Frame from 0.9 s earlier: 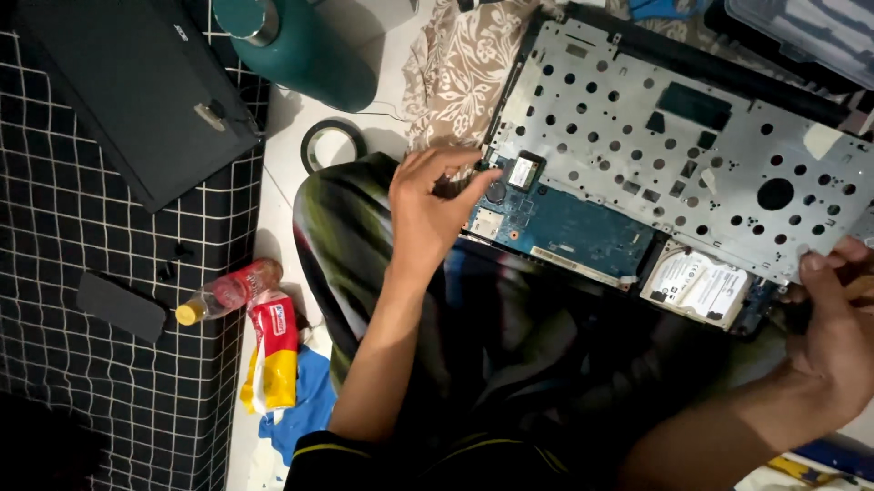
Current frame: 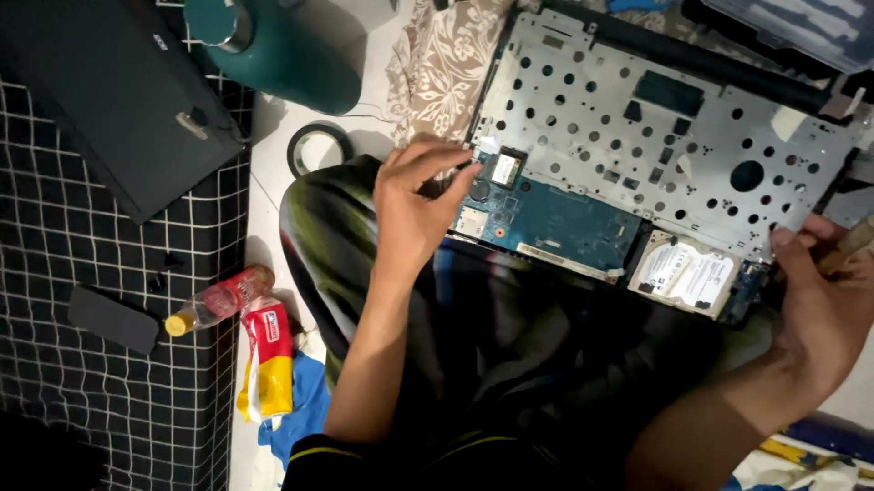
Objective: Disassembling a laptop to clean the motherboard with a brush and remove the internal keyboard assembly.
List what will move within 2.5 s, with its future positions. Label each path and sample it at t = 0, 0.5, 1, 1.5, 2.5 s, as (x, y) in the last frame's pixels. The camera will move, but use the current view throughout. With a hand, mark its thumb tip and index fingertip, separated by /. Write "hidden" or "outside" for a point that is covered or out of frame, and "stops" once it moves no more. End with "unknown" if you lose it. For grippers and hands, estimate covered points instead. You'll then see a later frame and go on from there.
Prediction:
perforated silver metal keyboard plate: (658, 136) (652, 133) (660, 140) (765, 169) outside
small wooden-handled brush: (849, 243) outside (857, 226) outside outside
left hand: (481, 168)/(476, 156) (483, 165)/(483, 157) (492, 170)/(491, 161) (527, 193)/(526, 176) (507, 215)/(515, 180)
right hand: (781, 231)/(809, 225) (781, 227)/(806, 252) (785, 225)/(799, 221) (867, 297)/outside outside

